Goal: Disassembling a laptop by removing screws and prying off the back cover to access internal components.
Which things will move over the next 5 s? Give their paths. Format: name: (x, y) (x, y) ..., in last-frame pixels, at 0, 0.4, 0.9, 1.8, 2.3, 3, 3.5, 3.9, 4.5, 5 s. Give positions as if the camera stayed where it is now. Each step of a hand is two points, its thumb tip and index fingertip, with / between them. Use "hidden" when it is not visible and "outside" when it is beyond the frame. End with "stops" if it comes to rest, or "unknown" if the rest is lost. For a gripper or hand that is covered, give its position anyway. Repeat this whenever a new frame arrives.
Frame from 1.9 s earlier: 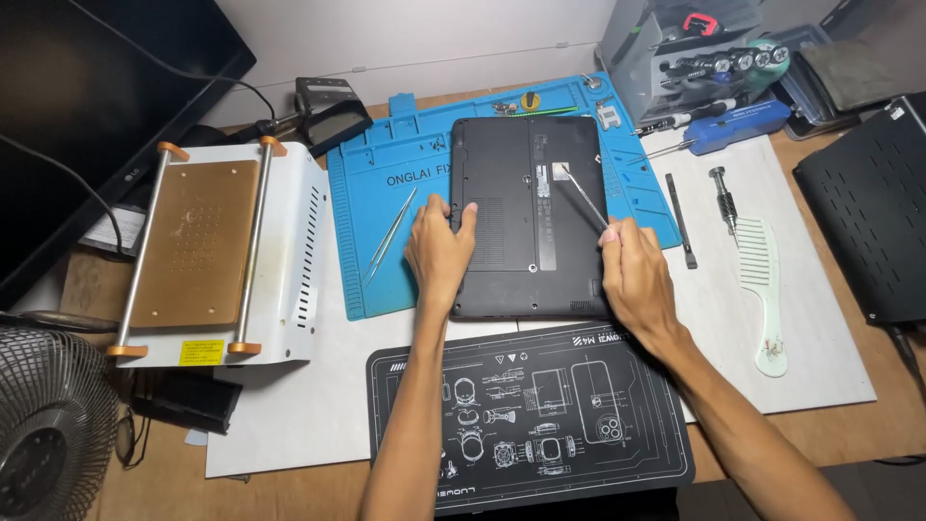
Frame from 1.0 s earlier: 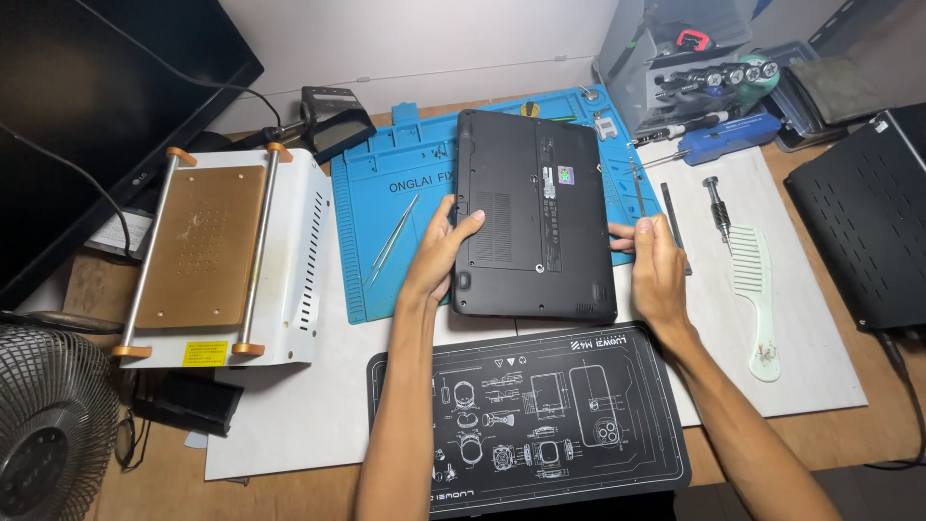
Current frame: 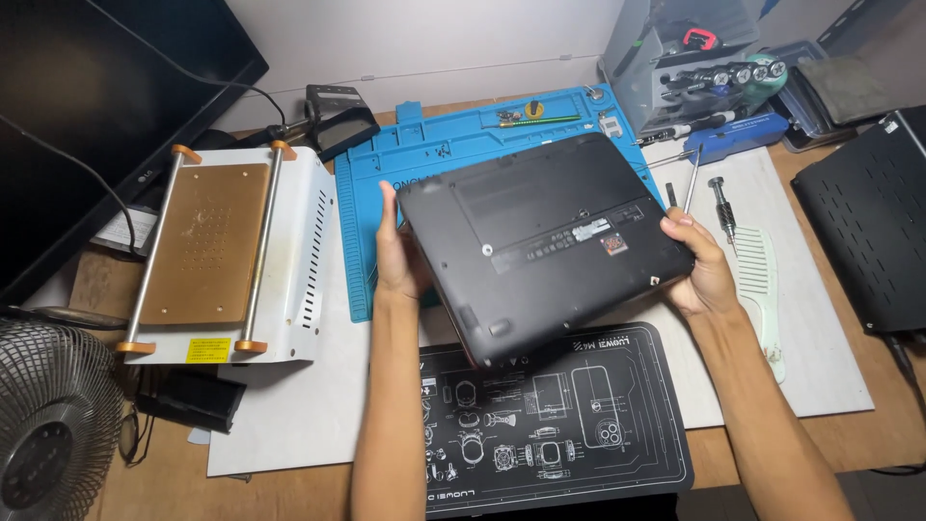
black laptop: (544, 246) (542, 203) (534, 203) (527, 202) (526, 199) (525, 202) (527, 205) (524, 207) (524, 199) (516, 200)
black foil-lined laptop cover panel: (547, 194) (559, 166) (554, 178) (545, 169) (544, 167) (545, 174) (546, 180) (544, 179) (544, 169) (532, 165)
metal pry tool: (692, 184) (710, 176) (702, 181) (726, 174) (708, 191) (672, 57) (663, 62) (646, 62) (688, 54) (611, 104)
left hand: (382, 185)/(441, 183) (443, 200)/(446, 189) (437, 211)/(432, 192) (434, 197)/(428, 178) (431, 198)/(427, 182) (425, 203)/(426, 186) (427, 211)/(425, 191) (428, 213)/(426, 193) (426, 200)/(425, 182) (423, 194)/(429, 176)
right hand: (664, 222)/(683, 226) (650, 221)/(683, 228) (646, 228)/(674, 234) (714, 212)/(696, 228) (687, 201)/(686, 188) (655, 63)/(665, 76) (637, 84)/(641, 90) (623, 83)/(626, 95) (696, 41)/(689, 49) (628, 94)/(595, 80)

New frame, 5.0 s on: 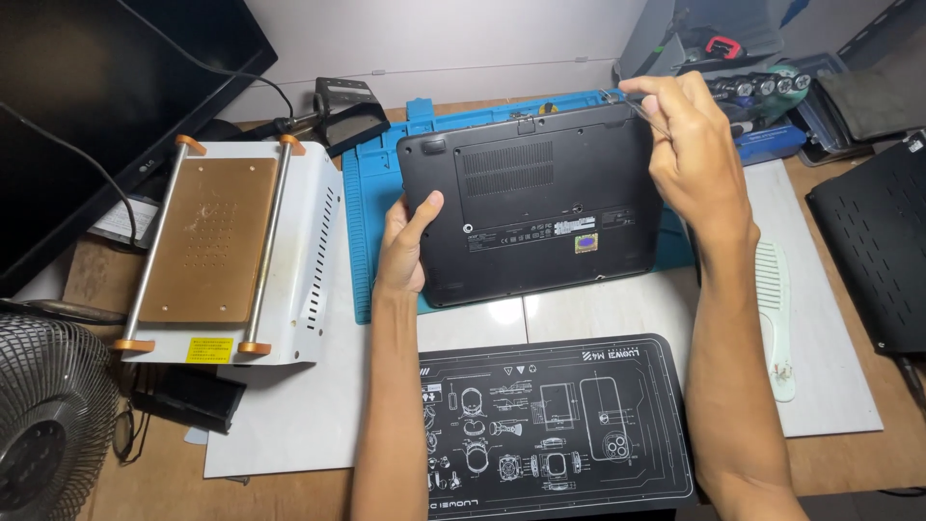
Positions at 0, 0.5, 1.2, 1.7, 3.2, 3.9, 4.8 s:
black laptop: (535, 205) (558, 215) (559, 247) (539, 248) (539, 249) (544, 248) (536, 249)
black foil-lined laptop cover panel: (553, 171) (567, 174) (575, 208) (556, 211) (549, 213) (553, 212) (558, 212)
metal pry tool: (639, 111) (651, 108) (637, 154) (620, 159) (593, 162) (594, 152) (564, 153)
left hand: (439, 195)/(443, 176) (447, 193)/(457, 185) (459, 204)/(449, 188) (446, 198)/(443, 191) (480, 221)/(452, 188) (496, 180)/(470, 159) (552, 195)/(543, 178)
right hand: (659, 102)/(625, 85) (684, 142)/(664, 111) (658, 169)/(660, 172) (636, 183)/(637, 167) (615, 186)/(622, 176) (591, 163)/(592, 181) (563, 167)/(590, 185)

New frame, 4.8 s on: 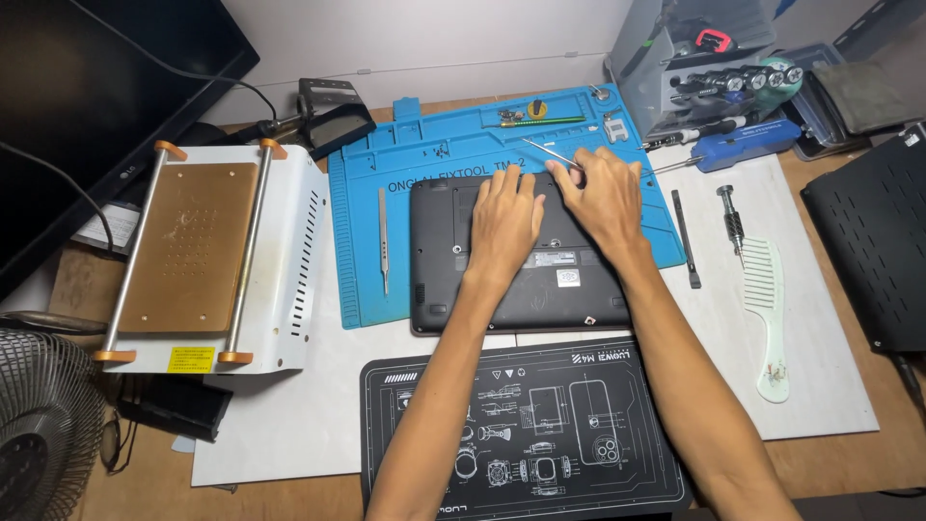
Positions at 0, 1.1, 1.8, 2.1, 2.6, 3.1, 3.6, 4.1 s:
metal pry tool: (551, 153) (546, 153) (549, 153) (548, 151) (547, 144) (552, 136) (560, 143) (553, 133)
left hand: (541, 197)/(531, 180) (550, 193)/(534, 179) (545, 189)/(532, 171) (545, 188)/(530, 170) (571, 255)/(550, 169) (563, 253)/(555, 161) (570, 250)/(554, 175) (559, 255)/(551, 174)
right hand: (551, 168)/(579, 186) (567, 164)/(583, 183) (569, 159)/(585, 183) (567, 157)/(584, 179) (570, 152)/(583, 174) (574, 144)/(588, 161) (569, 155)/(583, 178) (569, 151)/(581, 174)

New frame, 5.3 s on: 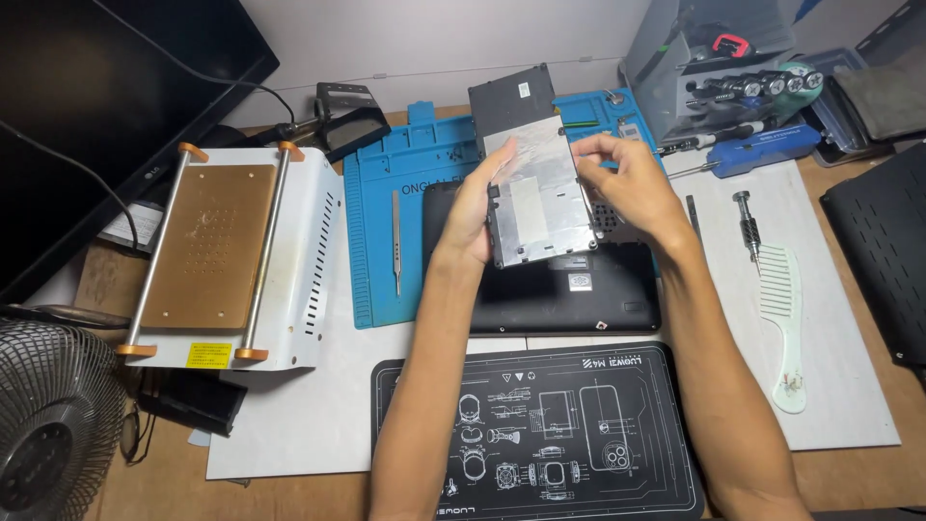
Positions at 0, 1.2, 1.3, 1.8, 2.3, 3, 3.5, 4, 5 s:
black foil-lined laptop cover panel: (530, 169) (513, 171) (506, 168) (503, 163) (518, 150) (486, 171) (273, 239) (217, 240) (205, 249)
metal pry tool: hidden hidden hidden hidden (446, 121) (418, 131) (180, 215) (138, 245) (398, 155)
left hand: (534, 128)/(541, 148) (509, 138)/(509, 152) (502, 135)/(499, 152) (515, 136)/(495, 152) (471, 136)/(479, 149) (436, 172)/(443, 190) (219, 249)/(241, 252) (174, 279)/(193, 264) (386, 185)/(383, 149)
right hand: (570, 165)/(567, 151) (568, 149)/(558, 148) (560, 148)/(549, 149) (550, 183)/(543, 150) (560, 165)/(557, 130) (526, 188)/(525, 139) (319, 245)/(323, 216) (240, 255)/(265, 216) (455, 216)/(440, 196)

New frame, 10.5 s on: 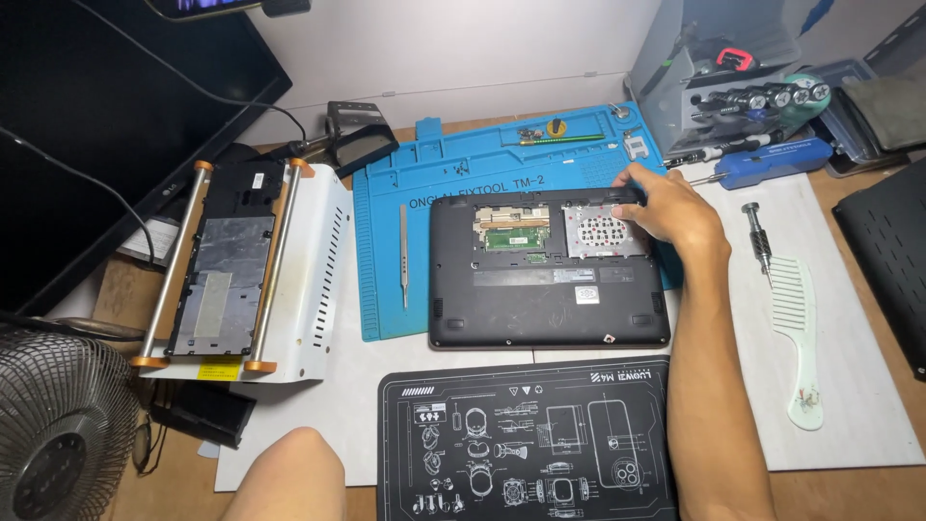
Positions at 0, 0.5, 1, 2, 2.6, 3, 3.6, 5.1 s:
black laptop: (547, 269) (547, 269) (547, 269) (546, 267) (541, 260) (537, 256) (534, 227) (535, 207)
right hand: (616, 211)/(615, 185) (616, 207)/(613, 186) (620, 204)/(621, 182) (642, 205)/(651, 193) (643, 198)/(647, 184) (644, 188)/(645, 168) (680, 154)/(690, 131) (648, 171)/(667, 120)

